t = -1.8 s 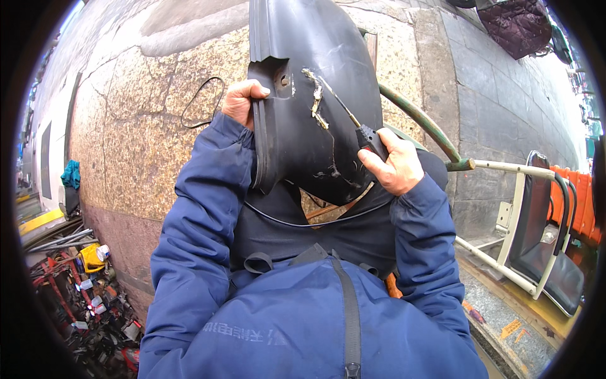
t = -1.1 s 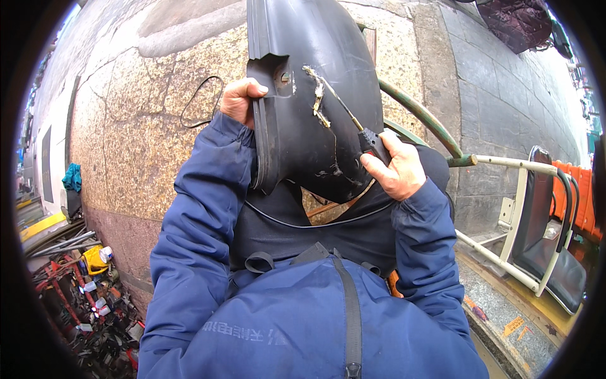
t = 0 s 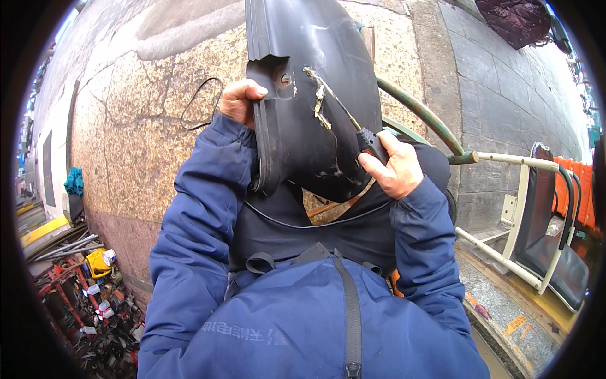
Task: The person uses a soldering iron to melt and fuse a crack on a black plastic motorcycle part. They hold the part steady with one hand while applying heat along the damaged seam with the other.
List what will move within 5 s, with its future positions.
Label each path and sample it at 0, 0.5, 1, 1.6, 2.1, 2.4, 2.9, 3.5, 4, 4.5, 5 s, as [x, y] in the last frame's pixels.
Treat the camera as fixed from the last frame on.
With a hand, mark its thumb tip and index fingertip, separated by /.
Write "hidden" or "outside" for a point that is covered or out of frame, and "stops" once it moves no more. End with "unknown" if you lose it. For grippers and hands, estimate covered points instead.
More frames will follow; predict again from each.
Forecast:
left hand: [254, 90]/[269, 87] [252, 91]/[281, 78] [252, 92]/[280, 77] [253, 90]/[283, 73] stops
right hand: [362, 158]/[367, 145] [359, 159]/[372, 152] [357, 159]/[371, 152] [355, 164]/[369, 158] [356, 162]/[370, 155] [355, 160]/[368, 154] [357, 159]/[364, 147] [357, 159]/[363, 145] [355, 157]/[368, 150] [356, 159]/[362, 146] [351, 157]/[367, 152]

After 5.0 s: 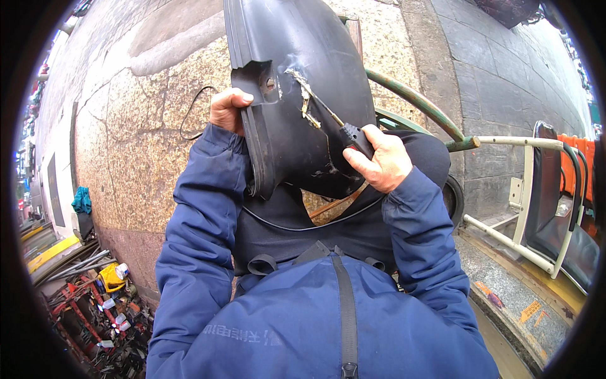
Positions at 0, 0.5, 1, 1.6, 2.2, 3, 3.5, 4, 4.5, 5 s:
black plastic motorcycle fender: [302, 98] [302, 97] [302, 97] [302, 98] [303, 98] [304, 96] [315, 96] stops
soldering iron: [351, 135] [353, 135] [352, 143] [352, 147] [350, 150] [347, 156] [344, 165] [340, 165] stops
left hand: [239, 98]/[269, 76] [239, 99]/[267, 79] [243, 97]/[257, 89] [244, 96]/[252, 94] [244, 97]/[263, 87] [242, 98]/[268, 86] [260, 106]/[285, 91] [260, 106]/[286, 91] [260, 105]/[289, 88] [259, 104]/[292, 88]
right hand: [345, 153]/[361, 146] [349, 154]/[358, 143] [348, 162]/[354, 151] [346, 167]/[359, 158] [344, 169]/[357, 160] [340, 174]/[349, 166] [333, 179]/[334, 184] [328, 181]/[331, 184] stops

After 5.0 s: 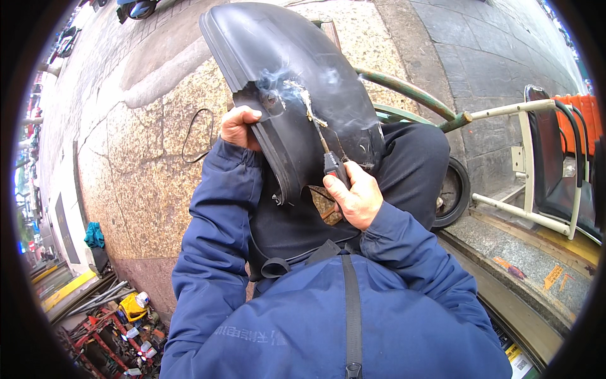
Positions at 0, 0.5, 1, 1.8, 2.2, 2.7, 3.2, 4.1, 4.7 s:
soldering iron: [332, 162] [339, 158] [336, 155] [337, 154] [338, 151] stops
right hand: [325, 179]/[331, 177] [328, 175]/[336, 177] [326, 173]/[336, 175] [328, 172]/[339, 174] [329, 170]/[340, 173] [330, 165]/[342, 168] [330, 164]/[342, 166] [333, 166]/[342, 165] [332, 168]/[344, 170]

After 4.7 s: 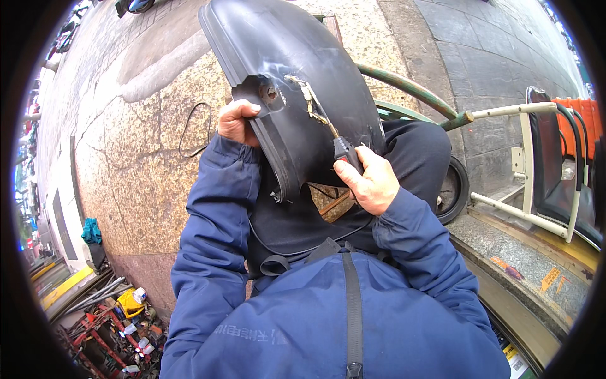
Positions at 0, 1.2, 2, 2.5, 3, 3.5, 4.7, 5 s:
black plastic motorcycle fender: [304, 95] [291, 93] stops
soldering iron: [343, 148] [353, 128] [350, 127] [349, 128] [350, 118] [347, 113] [335, 144] [335, 142]
left hand: [248, 107]/[274, 90] [236, 97]/[259, 89] [230, 95]/[252, 86] [230, 97]/[251, 88] [233, 95]/[254, 87] [231, 97]/[249, 88] [238, 97]/[262, 89] [240, 96]/[259, 91]
right hand: [334, 166]/[345, 167] [350, 149]/[360, 133] [348, 151]/[358, 133] [348, 152]/[357, 134] [352, 141]/[355, 121] [347, 135]/[356, 119] [326, 159]/[333, 165] [325, 160]/[334, 164]

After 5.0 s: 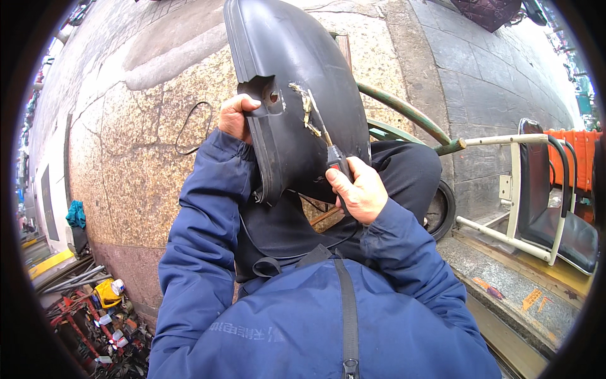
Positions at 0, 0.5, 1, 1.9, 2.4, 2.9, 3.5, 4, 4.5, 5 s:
right hand: [325, 173]/[332, 177] [324, 173]/[333, 176] [325, 172]/[338, 167] [323, 173]/[338, 166] [323, 171]/[338, 166] [324, 169]/[339, 165] [326, 170]/[340, 166] [325, 170]/[338, 168] stops

